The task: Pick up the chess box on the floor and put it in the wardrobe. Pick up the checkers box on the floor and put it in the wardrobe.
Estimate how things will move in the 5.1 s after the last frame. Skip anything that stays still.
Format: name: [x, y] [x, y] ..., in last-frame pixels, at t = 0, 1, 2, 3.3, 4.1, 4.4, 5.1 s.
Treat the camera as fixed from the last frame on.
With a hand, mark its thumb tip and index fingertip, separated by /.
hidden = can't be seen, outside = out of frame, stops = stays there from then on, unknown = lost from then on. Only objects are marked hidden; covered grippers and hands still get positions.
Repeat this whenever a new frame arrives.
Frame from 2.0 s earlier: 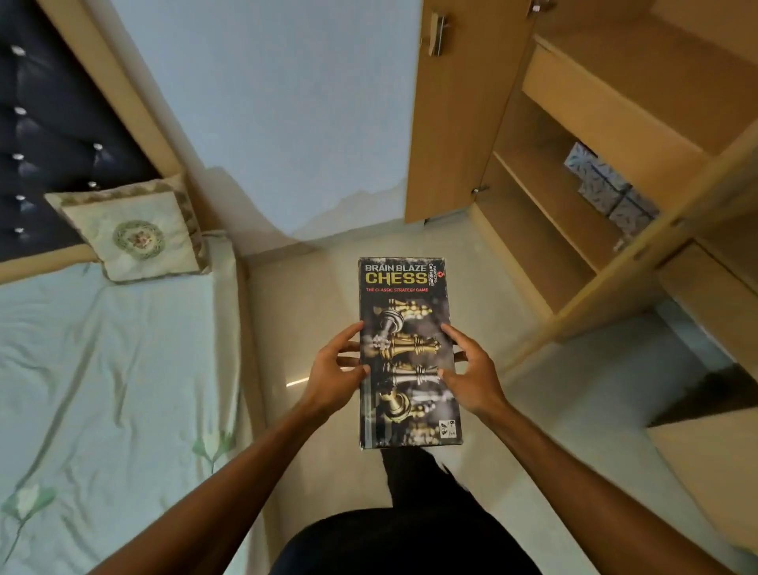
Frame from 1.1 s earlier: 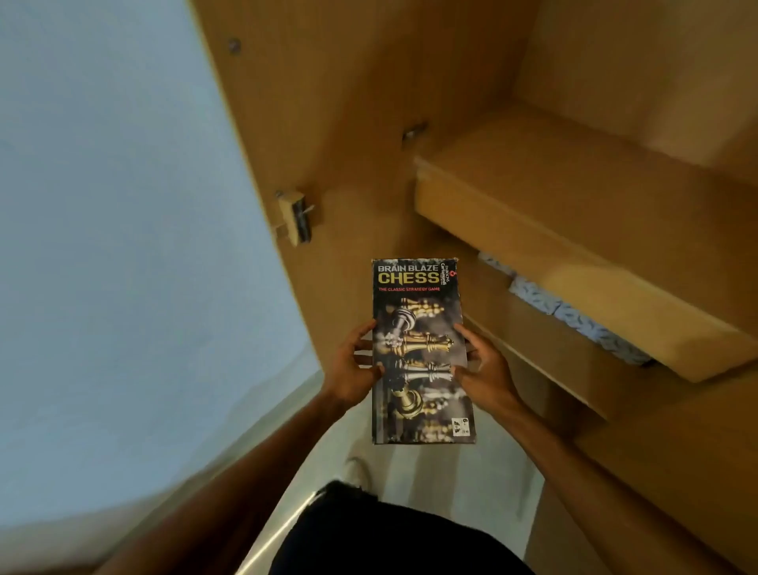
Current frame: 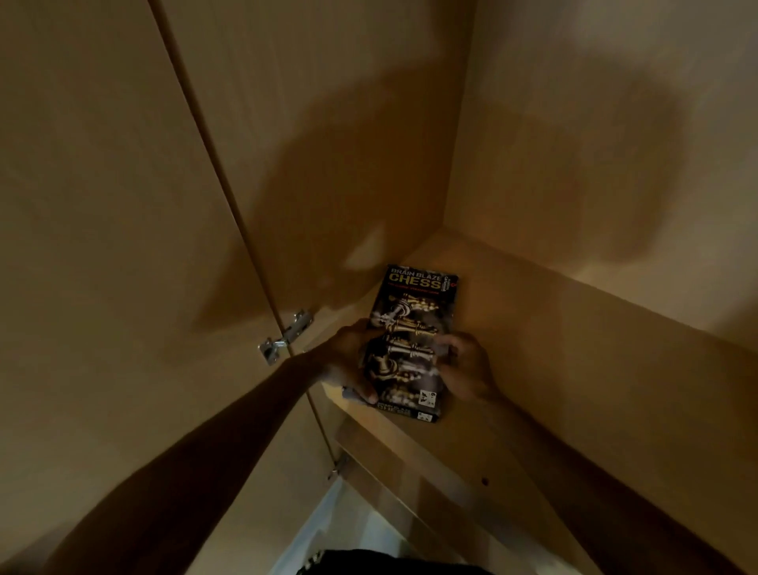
black chess game box: [410, 339] [406, 295] stops
left hand: [378, 401]/[391, 338] [323, 424]/[323, 399] unknown
right hand: [439, 361]/[433, 345] [378, 393]/[367, 378] unknown

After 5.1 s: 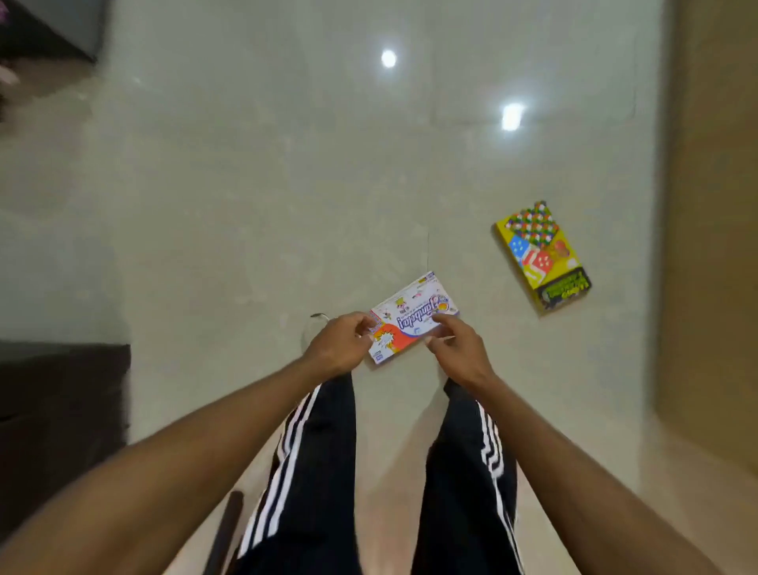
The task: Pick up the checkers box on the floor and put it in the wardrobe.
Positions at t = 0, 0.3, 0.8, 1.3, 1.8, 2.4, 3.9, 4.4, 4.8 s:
white Tambola game box: [409, 317] [409, 317] [412, 313] [534, 466] outside outside hidden hidden hidden
left hand: [369, 338]/[377, 328] [380, 316]/[383, 307] [388, 321]/[393, 308] [463, 468]/[479, 409] outside outside unknown
right hand: [429, 342]/[430, 319] [399, 335]/[411, 324] [403, 334]/[418, 317] [522, 527]/[577, 491] outside outside unknown

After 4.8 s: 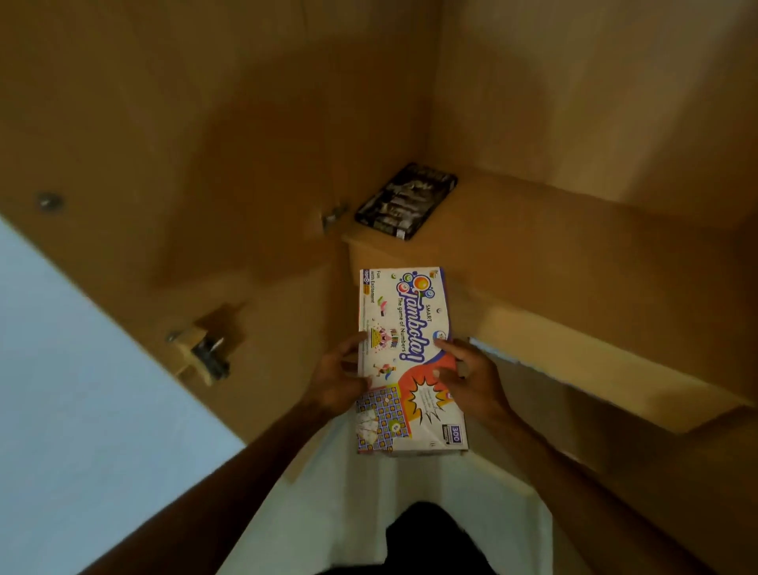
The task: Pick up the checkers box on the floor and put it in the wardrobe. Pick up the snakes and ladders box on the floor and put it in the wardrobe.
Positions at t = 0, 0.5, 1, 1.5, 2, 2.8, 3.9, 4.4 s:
white Tambola game box: [409, 359] [429, 204] [430, 171] [422, 161] [420, 162] hidden hidden hidden
left hand: [371, 383]/[369, 338] [412, 221]/[400, 201] [394, 208]/[398, 194] [371, 207]/[381, 192] [370, 247]/[365, 242] outside unknown
right hand: [438, 374]/[436, 344] [449, 210]/[445, 205] [439, 201]/[438, 191] [411, 212]/[411, 207] [410, 227]/[407, 219] outside unknown

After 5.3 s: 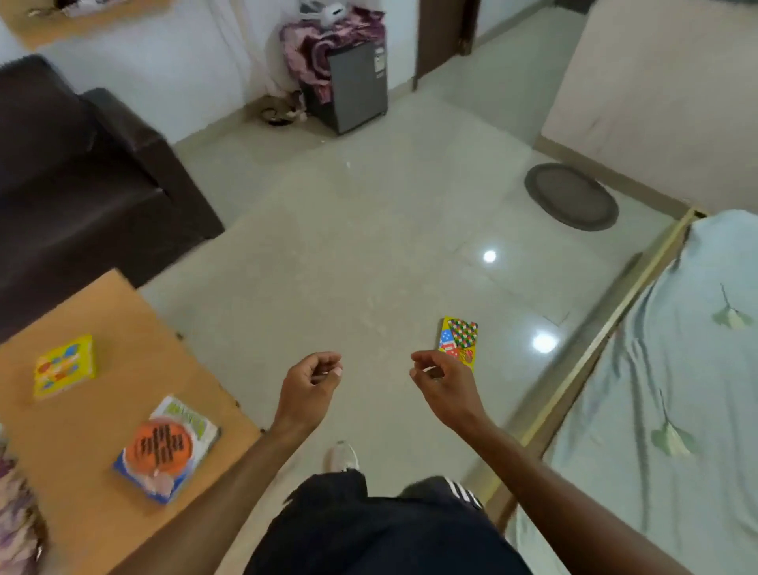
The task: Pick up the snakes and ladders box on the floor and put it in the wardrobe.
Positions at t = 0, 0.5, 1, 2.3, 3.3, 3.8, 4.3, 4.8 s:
yellow Ludo and snakes and ladders box: [457, 346] [457, 346] [457, 346] [458, 348] [425, 338] outside outside hidden
left hand: [338, 373]/[341, 360] [443, 220]/[451, 218] [511, 233]/[515, 240] [469, 332]/[471, 340] [447, 307]/[479, 332] outside outside unknown
right hand: [415, 371]/[412, 361] [485, 260]/[487, 255] [502, 281]/[507, 281] [450, 333]/[451, 345] [396, 327]/[405, 347] outside outside unknown

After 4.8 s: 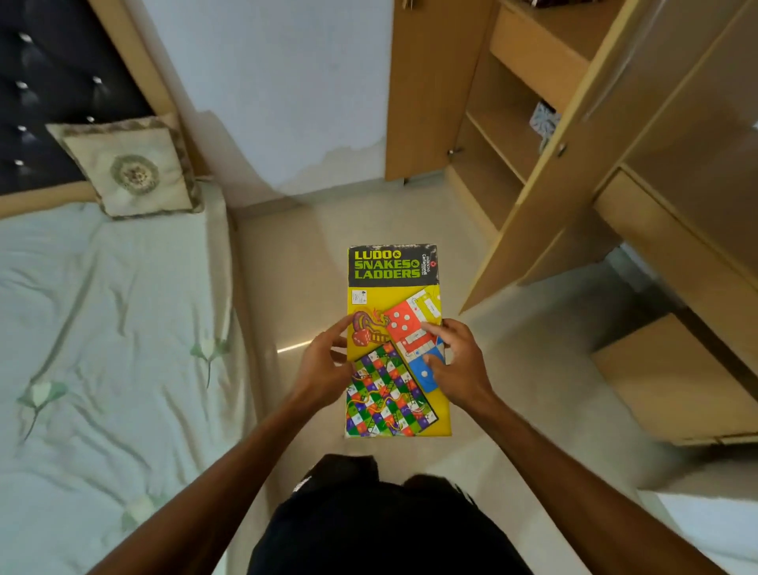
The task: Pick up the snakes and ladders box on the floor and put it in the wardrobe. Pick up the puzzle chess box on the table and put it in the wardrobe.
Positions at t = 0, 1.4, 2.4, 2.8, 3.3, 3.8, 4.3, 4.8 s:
yellow Ludo and snakes and ladders box: [397, 340] [484, 10] outside outside outside outside hidden hidden
left hand: [370, 356]/[356, 312] [465, 1]/outside outside outside outside [455, 14]/[455, 10] [358, 62]/[355, 53] [277, 160]/[267, 160]
right hand: [426, 354]/[424, 323] [494, 19]/[500, 8] outside outside outside [480, 8]/[477, 6] [375, 49]/[369, 47] [273, 139]/[263, 141]

